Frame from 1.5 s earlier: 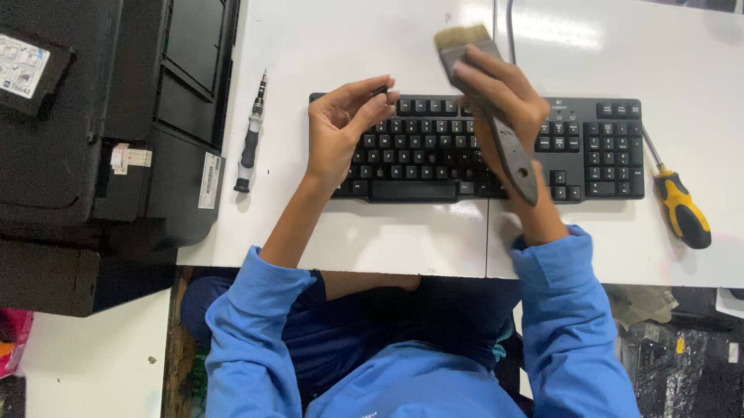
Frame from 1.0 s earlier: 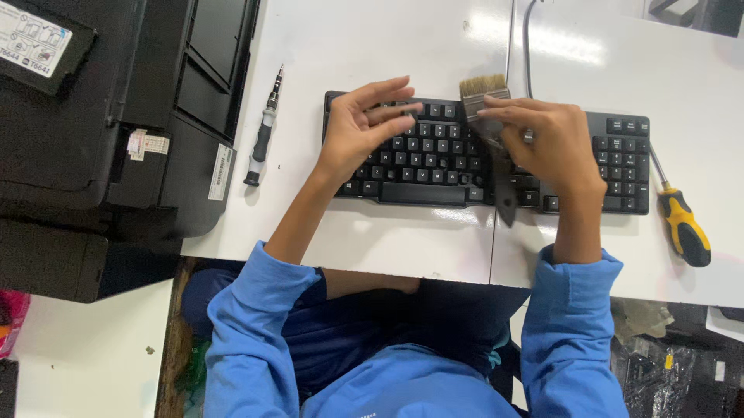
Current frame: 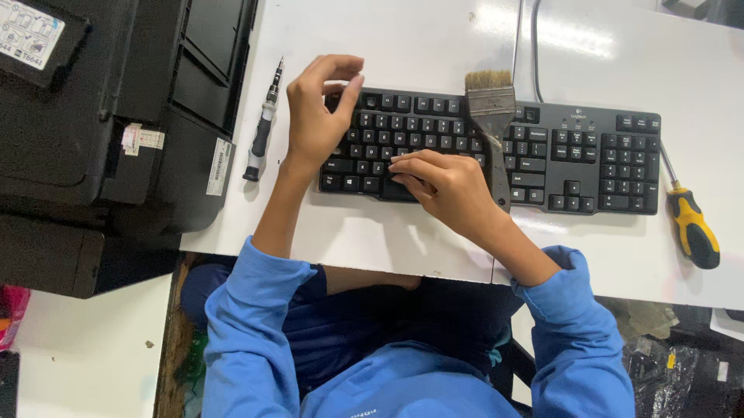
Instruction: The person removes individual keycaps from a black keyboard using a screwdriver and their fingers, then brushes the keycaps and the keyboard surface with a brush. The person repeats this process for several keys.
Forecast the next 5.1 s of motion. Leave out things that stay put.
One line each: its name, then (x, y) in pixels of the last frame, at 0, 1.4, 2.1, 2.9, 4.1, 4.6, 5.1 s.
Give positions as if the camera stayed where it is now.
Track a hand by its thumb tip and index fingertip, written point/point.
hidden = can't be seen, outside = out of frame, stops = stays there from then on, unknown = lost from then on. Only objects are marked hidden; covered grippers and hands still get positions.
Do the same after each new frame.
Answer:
yellow and black screwdriver: (687, 216) (687, 216) (687, 216) (687, 216) (425, 247) stops
left hand: (359, 77)/(364, 66) (402, 108)/(394, 87) (395, 112)/(392, 94) (340, 136)/(330, 100) (332, 206)/(322, 174) (331, 205)/(323, 176) (331, 204)/(328, 177)
right hand: (398, 174)/(392, 169) (384, 198)/(401, 191) (386, 203)/(397, 183) (475, 212)/(482, 202) (431, 269)/(425, 239) (425, 264)/(411, 230) (424, 264)/(397, 234)

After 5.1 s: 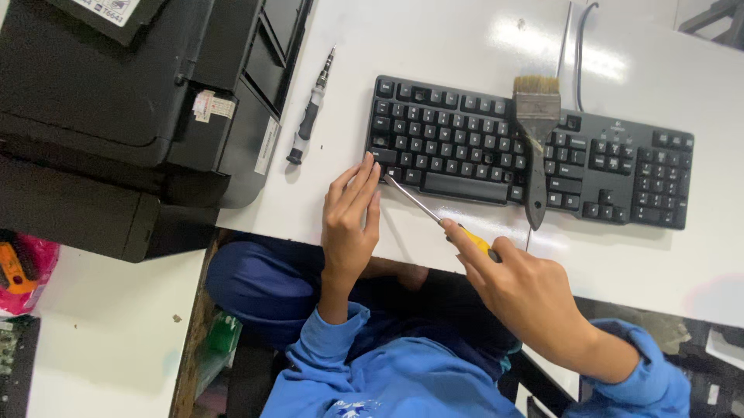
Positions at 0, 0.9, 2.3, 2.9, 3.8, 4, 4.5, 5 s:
yellow and black screwdriver: (471, 240) (492, 246) (488, 229) (515, 246) (498, 238) (479, 242) (574, 235) (707, 223)
left hand: (376, 192)/(377, 164) (384, 197)/(383, 162) (392, 201)/(399, 168) (395, 203)/(401, 167) (397, 207)/(418, 176) (397, 205)/(418, 174) (394, 206)/(414, 169) (367, 184)/(380, 161)
right hand: (466, 257)/(446, 225) (492, 271)/(482, 221) (490, 247)/(471, 209) (520, 269)/(507, 228) (499, 255)/(489, 222) (489, 261)/(474, 238) (569, 250)/(584, 214) (699, 229)/(717, 225)

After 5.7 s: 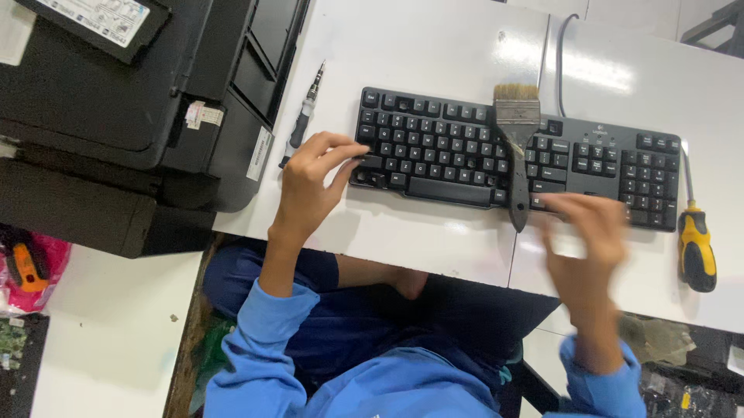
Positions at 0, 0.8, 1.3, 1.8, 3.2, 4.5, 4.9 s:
flat paintbrush with dark handle: (517, 149) (517, 149) (517, 149) (517, 149) (517, 149) (518, 156) (523, 170)
left hand: (355, 159)/(365, 148) (358, 173)/(368, 145) (365, 168)/(371, 148) (361, 162)/(372, 144) (363, 162)/(376, 141) (362, 160)/(361, 132) (368, 187)/(349, 132)
right hand: (538, 214)/(545, 200) (392, 162)/(388, 160) (396, 174)/(394, 162) (399, 183)/(402, 173) (399, 165)/(395, 162) (545, 169)/(510, 152) (538, 221)/(507, 189)

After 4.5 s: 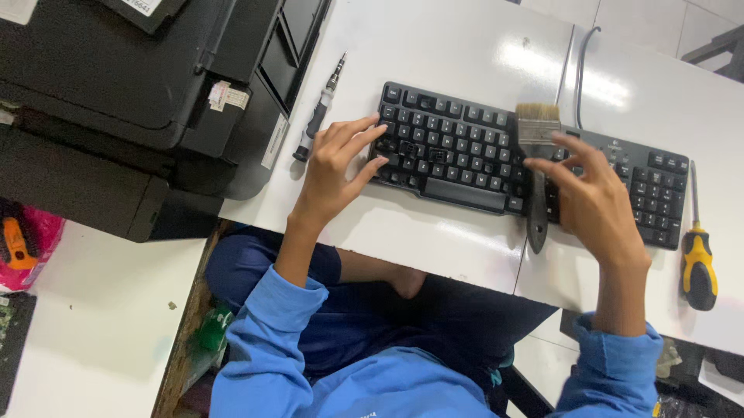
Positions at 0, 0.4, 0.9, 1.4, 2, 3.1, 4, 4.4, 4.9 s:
flat paintbrush with dark handle: (537, 166) (542, 180) (566, 173) (404, 177) (393, 173) (547, 153) (553, 141) (553, 141) (579, 145)
wide black keycap: (387, 145) (387, 145) (387, 145) (387, 145) hidden (387, 146) (380, 161) (387, 157) (525, 163)
left hand: (384, 158)/(385, 129) (386, 186)/(372, 129) (388, 189)/(370, 129) (386, 194)/(372, 133) (387, 196)/(374, 134) (387, 156)/(389, 129) (383, 174)/(377, 150) (392, 182)/(387, 155) (529, 177)/(537, 149)
right hand: (564, 181)/(532, 161) (553, 232)/(526, 198) (533, 191)/(541, 184) (396, 184)/(396, 175) (380, 178)/(385, 171) (571, 153)/(557, 145) (392, 152)/(388, 145) (398, 160)/(395, 147) (568, 174)/(578, 134)

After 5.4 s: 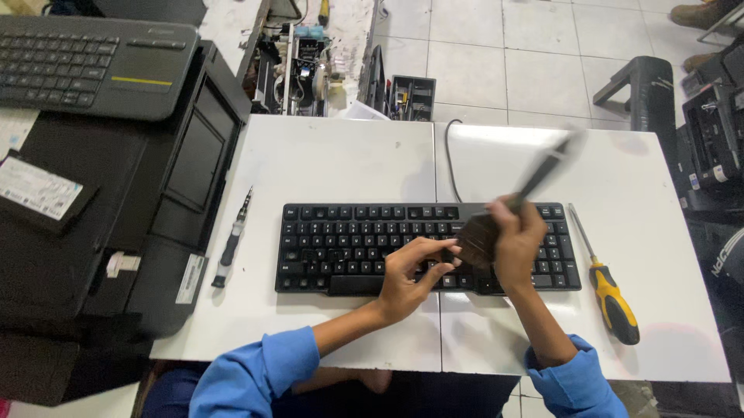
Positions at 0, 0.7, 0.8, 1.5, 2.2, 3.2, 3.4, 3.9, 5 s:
flat paintbrush with dark handle: (509, 209) (522, 261) (505, 239) (513, 254) (516, 266) (492, 397) (478, 411) (486, 244) (475, 239)
wide black keycap: (448, 254) hidden hidden hidden hidden hidden hidden (349, 321) (296, 313)
left hand: (452, 264)/(455, 241) (439, 260)/(442, 243) (441, 260)/(443, 245) (444, 257)/(444, 244) (438, 254)/(442, 243) (417, 370)/(419, 347) (412, 365)/(416, 348) (342, 328)/(350, 304) (297, 320)/(294, 302)
right hand: (499, 201)/(490, 207) (467, 245)/(466, 225) (475, 236)/(459, 224) (465, 234)/(456, 239) (471, 261)/(457, 289) (440, 371)/(430, 390) (425, 385)/(418, 402) (469, 267)/(496, 247) (304, 313)/(304, 308)

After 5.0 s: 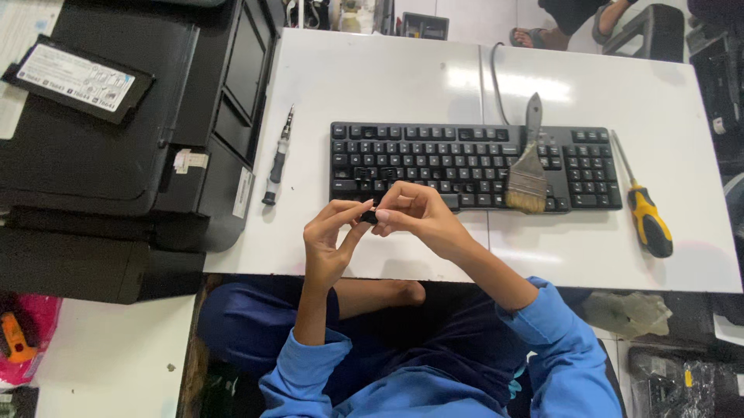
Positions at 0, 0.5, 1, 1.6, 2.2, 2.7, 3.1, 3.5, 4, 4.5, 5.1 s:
wide black keycap: (370, 216) (353, 191) (331, 194) (334, 193) (337, 195) (339, 196) (339, 196) (339, 196) (339, 196) (339, 196) hidden
small black keycap: (363, 174) (363, 174) (363, 174) (363, 174) (363, 174) (362, 170) (354, 192) (353, 195) (353, 195) (352, 196) (344, 207)
left hand: (371, 223)/(372, 203) (312, 199)/(309, 179) (324, 197)/(327, 184) (330, 184)/(330, 188) (329, 187)/(328, 190) (326, 187)/(326, 184) (328, 188)/(325, 182) (328, 188)/(325, 182) (331, 187)/(327, 181) (332, 189)/(328, 181) (342, 207)/(337, 190)
right hand: (379, 215)/(377, 212) (354, 198)/(354, 189) (335, 198)/(336, 193) (339, 200)/(336, 200) (340, 201)/(338, 204) (365, 158)/(360, 147) (352, 183)/(349, 183) (353, 188)/(352, 192) (351, 187)/(350, 193) (353, 188)/(355, 192) (352, 201)/(348, 195)

